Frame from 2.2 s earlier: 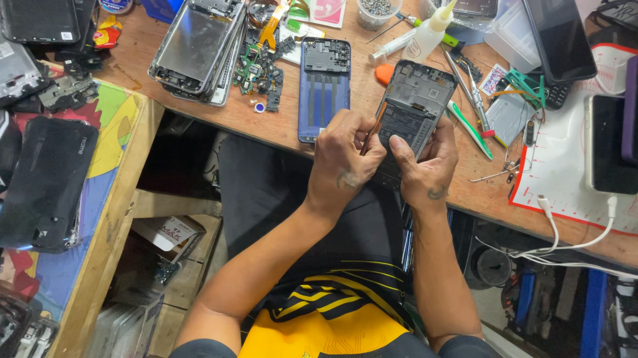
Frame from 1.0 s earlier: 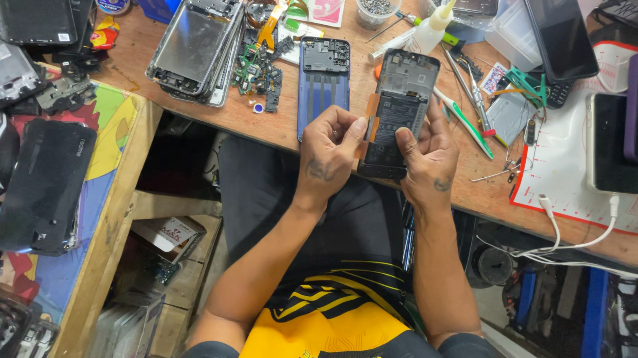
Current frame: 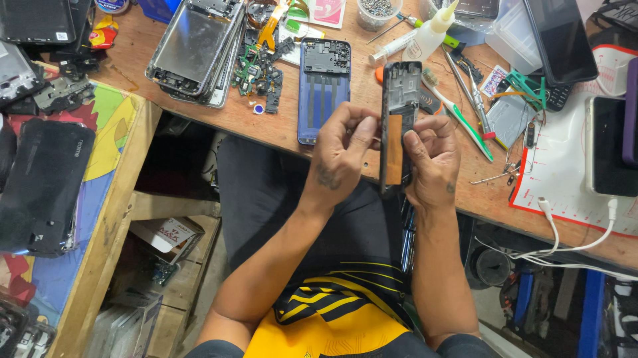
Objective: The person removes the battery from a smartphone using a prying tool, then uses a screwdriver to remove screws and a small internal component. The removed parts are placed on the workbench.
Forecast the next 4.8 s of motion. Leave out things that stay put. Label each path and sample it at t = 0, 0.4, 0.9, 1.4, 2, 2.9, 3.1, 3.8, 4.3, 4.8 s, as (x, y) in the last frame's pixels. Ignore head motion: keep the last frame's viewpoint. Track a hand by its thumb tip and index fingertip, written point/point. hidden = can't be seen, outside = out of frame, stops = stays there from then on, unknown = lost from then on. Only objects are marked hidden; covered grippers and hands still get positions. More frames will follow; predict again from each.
opened smartphone chassis: (401, 121) (378, 133) (384, 123) (389, 120) (386, 118) (377, 117) (377, 119) (386, 124) (386, 124) (387, 148)
black phone battery with orange pull tab: (403, 144) (383, 154) hidden hidden hidden hidden hidden (387, 135) (385, 137) (386, 156)
left hand: (372, 118)/(379, 120) (350, 107)/(396, 98) (368, 113)/(398, 93) (370, 110)/(408, 106) (367, 105)/(405, 106) (362, 116)/(389, 148) (359, 117)/(387, 147) (364, 113)/(384, 129) (374, 153)/(393, 116) (355, 132)/(396, 130)
right hand: (409, 136)/(421, 126) (388, 144)/(395, 138) (377, 153)/(386, 149) (377, 151)/(382, 155) (375, 147)/(378, 155) (366, 177)/(371, 181) (363, 176)/(369, 180) (369, 172)/(370, 170) (373, 164)/(374, 170) (360, 162)/(399, 125)

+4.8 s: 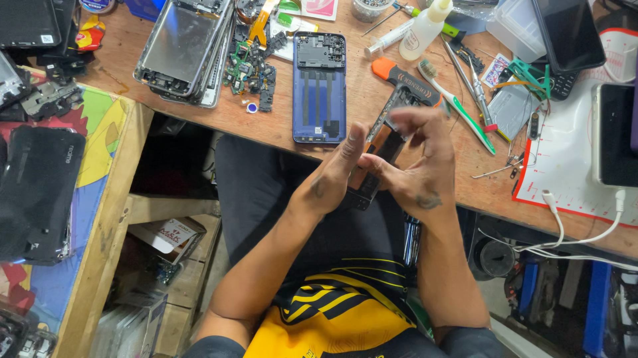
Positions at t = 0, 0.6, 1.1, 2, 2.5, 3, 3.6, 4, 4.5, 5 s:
opened smartphone chassis: (384, 144) (376, 155) (354, 148) (350, 147) (349, 147) (349, 148) (356, 145) (357, 153) (358, 154) (359, 172)
black phone battery with orange pull tab: (383, 152) (370, 159) (352, 143) (350, 143) (346, 142) (349, 143) (357, 143) (360, 151) (360, 152) (362, 170)
left hand: (350, 128)/(393, 124) (361, 168)/(367, 144) (325, 109)/(358, 91) (314, 98)/(355, 89) (303, 98)/(349, 86) (310, 109)/(363, 78) (346, 120)/(374, 83) (363, 119)/(387, 92) (359, 120)/(388, 96) (362, 132)/(394, 129)
right hand: (357, 158)/(395, 120) (378, 136)/(404, 126) (382, 128)/(384, 127) (383, 143)/(387, 139) (378, 150)/(382, 142) (387, 144)/(393, 141) (365, 156)/(394, 135) (373, 158)/(387, 158) (375, 153)/(378, 138) (381, 176)/(379, 165)

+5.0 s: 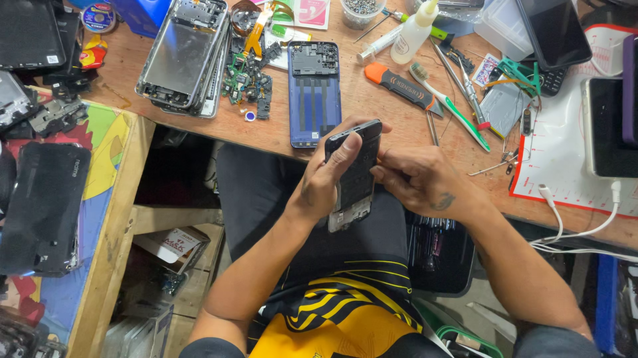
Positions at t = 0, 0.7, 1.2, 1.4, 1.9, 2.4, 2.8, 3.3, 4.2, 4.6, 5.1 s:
opened smartphone chassis: (354, 174) (353, 168) (344, 154) (339, 150) (341, 147) (340, 148) (335, 152) (334, 156) (337, 162) (339, 163) (334, 155)
black phone battery with orange pull tab: (357, 172) (355, 163) (343, 149) (338, 144) (338, 142) (337, 144) (332, 147) (330, 151) (335, 159) (337, 161) (333, 151)
orange and black prying tool: (403, 89) (403, 89) (399, 87) (408, 94) (433, 184) (429, 184) (442, 185) (452, 190) (438, 157) (427, 157) (459, 205)
left hand: (353, 135)/(386, 130) (335, 126)/(375, 123) (286, 108)/(356, 99) (280, 107)/(344, 93) (272, 109)/(338, 86) (273, 115)/(337, 88) (258, 120)/(326, 88) (253, 125)/(330, 91) (263, 122)/(347, 104) (264, 121)/(349, 101) (271, 117)/(333, 93)
right hand: (377, 177)/(374, 167) (393, 162)/(395, 153) (409, 104)/(410, 74) (415, 104)/(416, 90) (403, 178)/(420, 162) (399, 173)/(415, 160) (416, 176)/(432, 161) (425, 188)/(440, 171) (430, 156)/(424, 148) (426, 154)/(418, 148) (435, 193)/(460, 178)

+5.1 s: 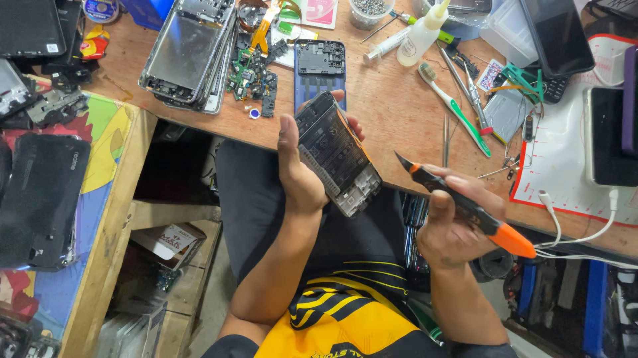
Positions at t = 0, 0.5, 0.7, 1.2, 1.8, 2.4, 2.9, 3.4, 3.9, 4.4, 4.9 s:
opened smartphone chassis: (338, 155) (352, 169) (353, 169) (349, 176) (349, 172) (349, 167) (349, 173) (354, 182) (350, 184) (347, 164) (326, 156)
black phone battery with orange pull tab: (337, 151) (352, 166) (352, 166) (350, 173) (350, 169) (349, 163) (350, 169) (354, 179) (351, 182) (346, 159) (323, 151)
orange and black prying tool: (466, 207) (425, 184) (432, 183) (452, 155) (424, 129) (445, 131) (453, 135) (409, 134) (414, 133) (461, 143) (437, 192)
left hand: (276, 116)/(338, 93) (302, 134)/(356, 111) (302, 136)/(357, 113) (302, 146)/(364, 128) (295, 118)/(376, 124) (307, 109)/(375, 116) (309, 110)/(382, 125) (315, 117)/(393, 134) (310, 116)/(391, 134) (294, 109)/(366, 111) (247, 113)/(329, 91)
right hand: (438, 195)/(463, 181) (396, 169)/(416, 159) (402, 172)/(423, 159) (419, 151)/(431, 142) (420, 127)/(412, 120) (422, 132)/(423, 120) (427, 142)/(430, 128) (416, 132)/(403, 130) (416, 132)/(396, 130) (442, 136)/(447, 129) (406, 185)/(427, 171)

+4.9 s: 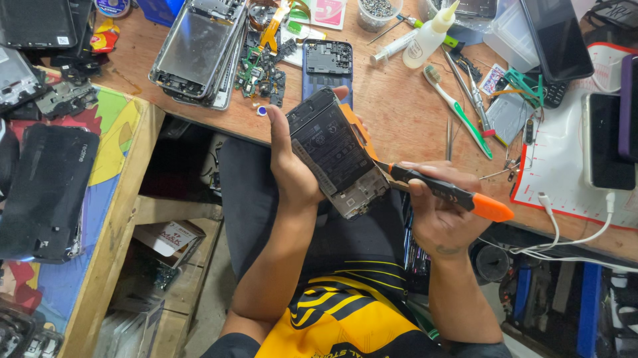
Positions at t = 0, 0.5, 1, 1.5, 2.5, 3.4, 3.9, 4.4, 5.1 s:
opened smartphone chassis: (337, 153) (337, 153) (338, 153) (342, 158) (345, 163) (343, 160) (344, 162) (339, 156) (343, 147)
black phone battery with orange pull tab: (334, 148) (335, 149) (337, 150) (342, 154) (347, 160) (346, 156) (347, 159) (341, 151) (344, 136)
orange and black prying tool: (446, 191) (438, 195) (444, 155) (441, 157) (441, 150) (431, 160) (419, 135) (402, 137) (389, 142)
left hand: (261, 108)/(342, 90) (265, 115)/(340, 89) (266, 112)/(348, 101) (277, 100)/(363, 103) (330, 146)/(371, 116) (315, 116)/(363, 110) (316, 123)/(361, 112) (297, 103)/(352, 101) (305, 89)/(355, 89)
right hand: (415, 184)/(435, 171) (402, 182)/(425, 170) (423, 156)/(418, 154) (422, 159)/(417, 152) (417, 156)/(413, 148) (394, 166)/(406, 158) (405, 148)/(406, 136) (405, 149)/(390, 124) (396, 154)/(380, 126)

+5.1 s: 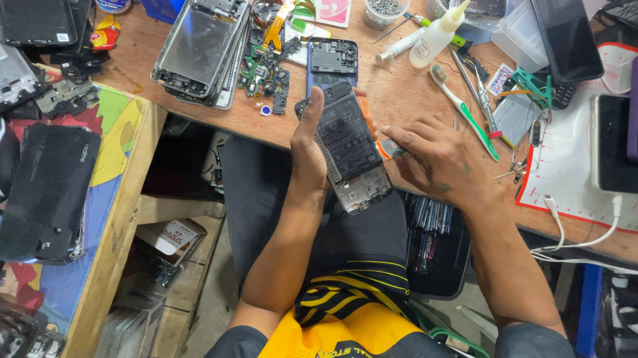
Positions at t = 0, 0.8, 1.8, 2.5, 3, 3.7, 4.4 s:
opened smartphone chassis: (347, 149) (347, 137) (354, 122) (360, 126) (305, 143) (253, 147) (393, 133)
black phone battery with orange pull tab: (348, 138) (352, 127) (382, 185) (391, 181) (441, 128) (403, 143) hidden
orange and black prying tool: (395, 146) (417, 122) (433, 122) stops
left hand: (308, 89)/(360, 90) (323, 94)/(346, 78) (306, 102)/(354, 76) (307, 121)/(356, 78) (215, 139)/(281, 82) (156, 165)/(197, 106) (323, 146)/(333, 94)
right hand: (401, 157)/(385, 128) (419, 132)/(412, 103) (355, 186)/(387, 174) (372, 168)/(386, 180) (444, 131)/(476, 104) (406, 140)/(430, 117) (427, 153)/(421, 131)

